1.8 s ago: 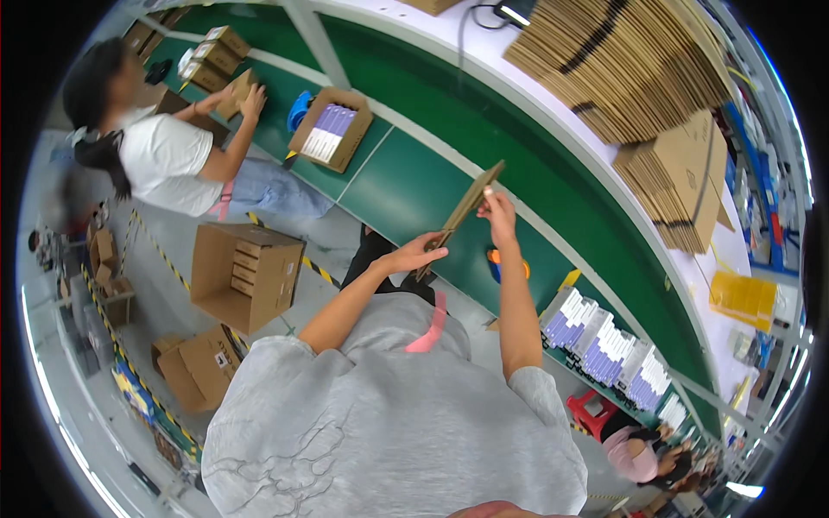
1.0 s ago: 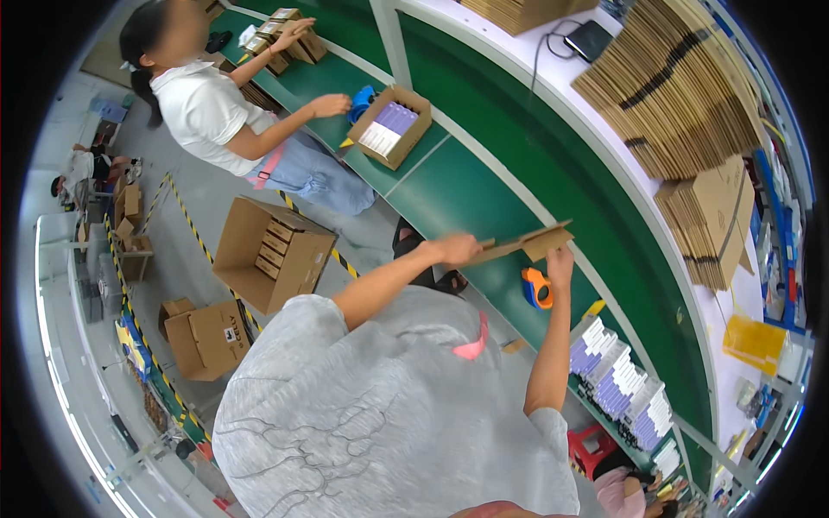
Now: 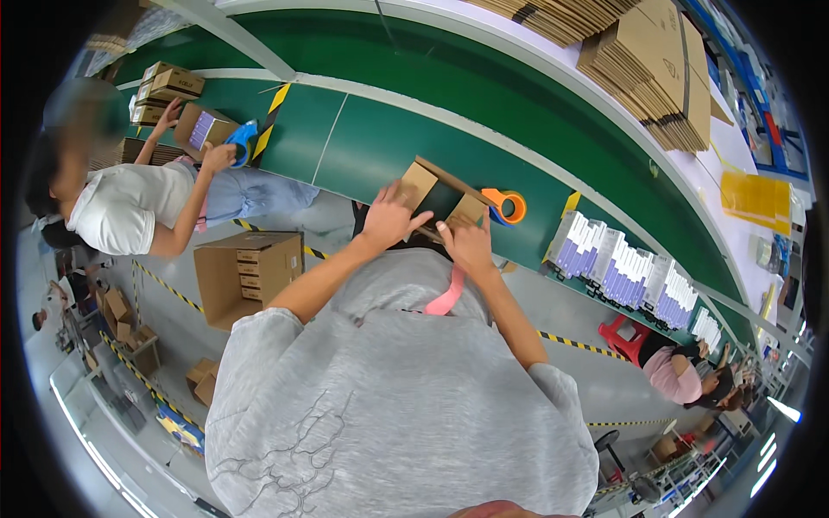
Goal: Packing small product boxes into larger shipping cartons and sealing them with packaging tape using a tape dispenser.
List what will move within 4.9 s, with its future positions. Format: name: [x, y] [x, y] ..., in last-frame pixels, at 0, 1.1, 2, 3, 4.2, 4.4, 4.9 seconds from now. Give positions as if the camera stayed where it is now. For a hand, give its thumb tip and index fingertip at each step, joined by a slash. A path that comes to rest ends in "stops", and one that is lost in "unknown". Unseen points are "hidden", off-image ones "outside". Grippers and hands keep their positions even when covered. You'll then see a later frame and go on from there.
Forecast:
small brown shipping carton: [443, 201] [442, 214] [438, 206] [442, 209] [446, 211] [445, 211] [450, 218]
orange and blue tape dispenser: [505, 206] [505, 189] [463, 241] [453, 226] [463, 227] [462, 227] [481, 259]
left hand: [429, 221]/[410, 207] [433, 178]/[423, 171] [448, 213]/[449, 218] [434, 196]/[435, 198] [434, 177]/[431, 187] [449, 166]/[450, 168] [458, 171]/[465, 172]
right hand: [441, 226]/[454, 228] [496, 199]/[506, 200] [466, 245]/[466, 247] [457, 229]/[465, 245] [462, 225]/[469, 245] [462, 226]/[471, 245] [481, 260]/[485, 282]

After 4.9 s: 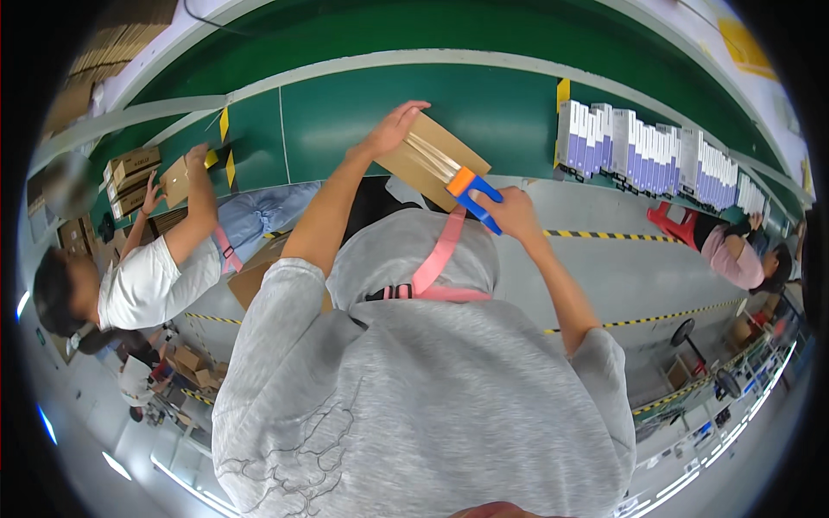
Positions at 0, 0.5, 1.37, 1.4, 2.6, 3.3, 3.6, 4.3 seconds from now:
small brown shipping carton: [431, 159] [457, 150] [375, 153] [375, 154] [422, 146] [347, 177] [321, 191] [248, 304]
orange and blue tape dispenser: [473, 194] [492, 208] [493, 116] stops
bunch of white and purple product boxes: [633, 149] [633, 149] [633, 149] [633, 149] [638, 146] [337, 168] [326, 162] [353, 183]
left hand: [416, 109]/[427, 106] [416, 107]/[427, 105] [361, 147]/[359, 137] [364, 148]/[361, 141] [409, 147]/[398, 134] [367, 170]/[366, 161] [367, 165]/[365, 149] [366, 144]/[367, 144]
right hand: [474, 195]/[490, 214] [488, 207]/[506, 219] [584, 160]/[610, 165] [609, 168]/[632, 182] [617, 147]/[653, 140] [395, 188]/[370, 127] [384, 176]/[355, 119] [429, 158]/[400, 138]

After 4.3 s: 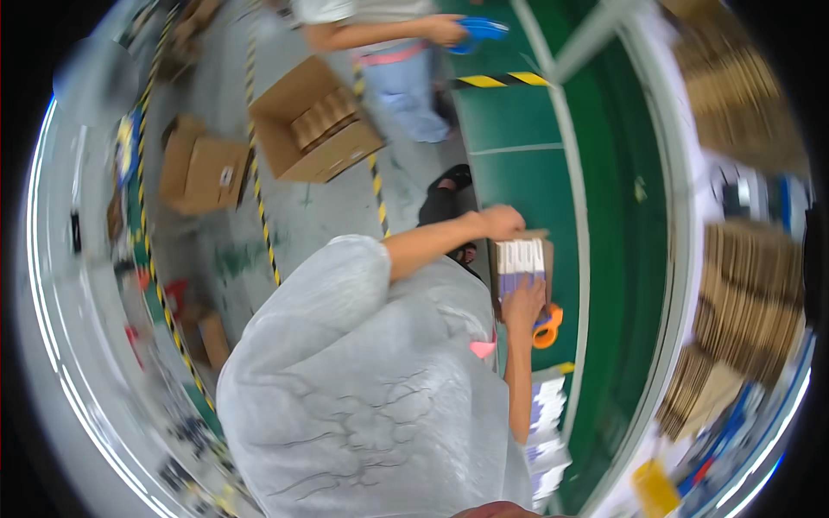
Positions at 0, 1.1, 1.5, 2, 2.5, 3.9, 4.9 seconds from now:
small brown shipping carton: [521, 275] [493, 46] stops
small brown shipping carton: hidden [722, 393] [719, 381] [700, 422] [576, 307] [532, 278] [532, 293]
bunch of white and purple product boxes: [521, 265] [693, 267] [693, 267] [693, 267] [693, 267] hidden hidden
left hand: [517, 235]/[514, 232] [466, 220]/[465, 224] [473, 216]/[472, 221] [521, 245]/[520, 250] [531, 331]/[555, 306] [514, 247]/[522, 231] [532, 274]/[533, 234]
right hand: [512, 290]/[526, 265] [678, 416]/[684, 411] [684, 423]/[688, 425] [650, 470]/[653, 480] [512, 322]/[521, 319] [521, 310]/[542, 305] [549, 313]/[564, 307]

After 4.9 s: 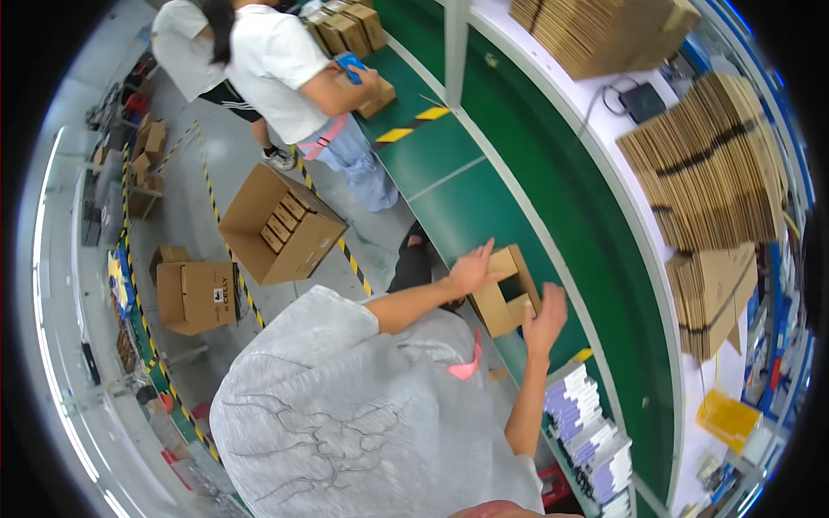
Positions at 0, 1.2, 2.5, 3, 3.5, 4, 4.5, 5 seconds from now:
small brown shipping carton: [505, 290] [490, 302] [493, 301] [490, 305] [497, 312] [498, 312] [486, 304] [475, 251]
orange and blue tape dispenser: hidden [512, 317] [502, 308] [503, 311] [502, 330] [489, 378] [493, 357] [545, 325]
left hand: [501, 275]/[486, 240] [501, 276]/[503, 258] [502, 262]/[497, 261] [509, 271]/[496, 276] [518, 281]/[524, 277] [522, 279]/[527, 276] [502, 259]/[493, 268] [472, 275]/[476, 266]
right hand: [529, 300]/[540, 288] [513, 321]/[504, 332] [502, 304]/[494, 323] [503, 306]/[494, 326] [499, 331]/[489, 346] [483, 374]/[479, 392] [482, 342]/[483, 347] [554, 396]/[553, 414]

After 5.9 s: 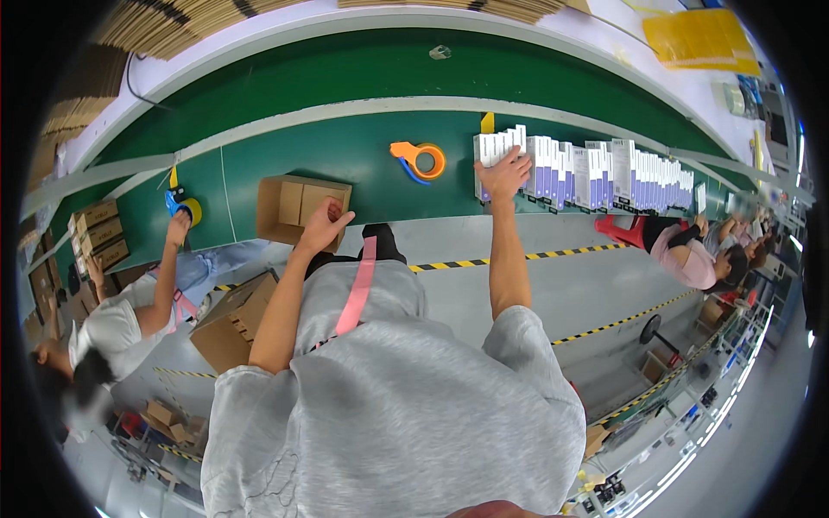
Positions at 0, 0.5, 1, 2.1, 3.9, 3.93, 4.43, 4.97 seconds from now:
bunch of white and purple product boxes: [500, 162] [443, 151] [260, 227] [270, 218] [291, 221] [292, 222] [287, 224] [283, 214]
left hand: [349, 215]/[338, 210] [266, 215]/[256, 207] [278, 215]/[276, 214] [279, 206]/[280, 207] [273, 209]/[276, 217] stops
right hand: [480, 163]/[525, 148] [442, 168]/[488, 123] [299, 242]/[267, 200] [291, 189]/[276, 178] [308, 208]/[291, 193] [309, 208]/[291, 192] [300, 218]/[281, 216] [293, 230]/[278, 218]

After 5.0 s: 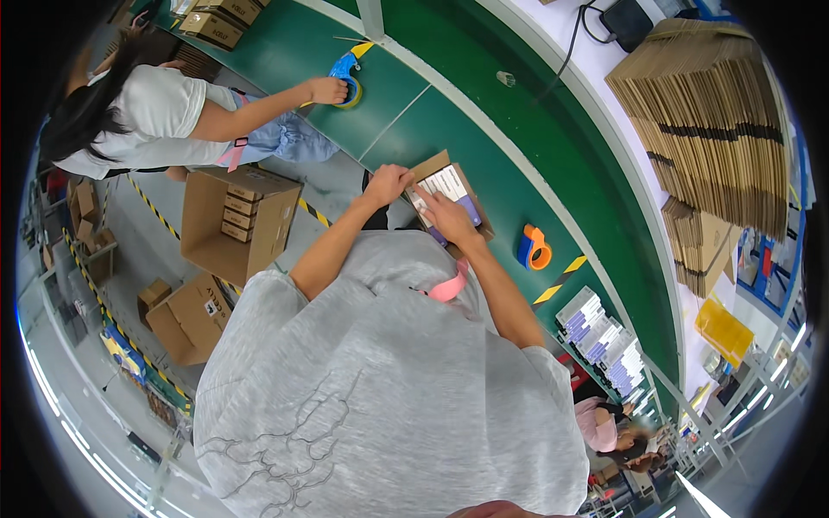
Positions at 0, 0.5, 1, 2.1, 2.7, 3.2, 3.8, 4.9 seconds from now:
small brown shipping carton: [448, 201] [452, 203] [453, 206] [407, 107] stops
small brown shipping carton: hidden hidden hidden hidden [719, 219] [723, 271] [524, 228] [501, 207]
bunch of white and purple product boxes: [448, 201] [451, 201] [452, 207] [399, 102] stops
left hand: [411, 175]/[405, 181] [413, 179]/[407, 184] [417, 182]/[411, 188] [343, 133]/[347, 134] [415, 206]/[419, 209] outside/[547, 516] [521, 267]/[515, 240] [478, 232]/[470, 223]
right hand: [424, 208]/[420, 187] [421, 211]/[424, 202] [422, 198]/[425, 194] [634, 286]/[645, 275] [714, 278]/[720, 280] [717, 324]/[718, 312] [493, 281]/[504, 279] [531, 177]/[527, 167]

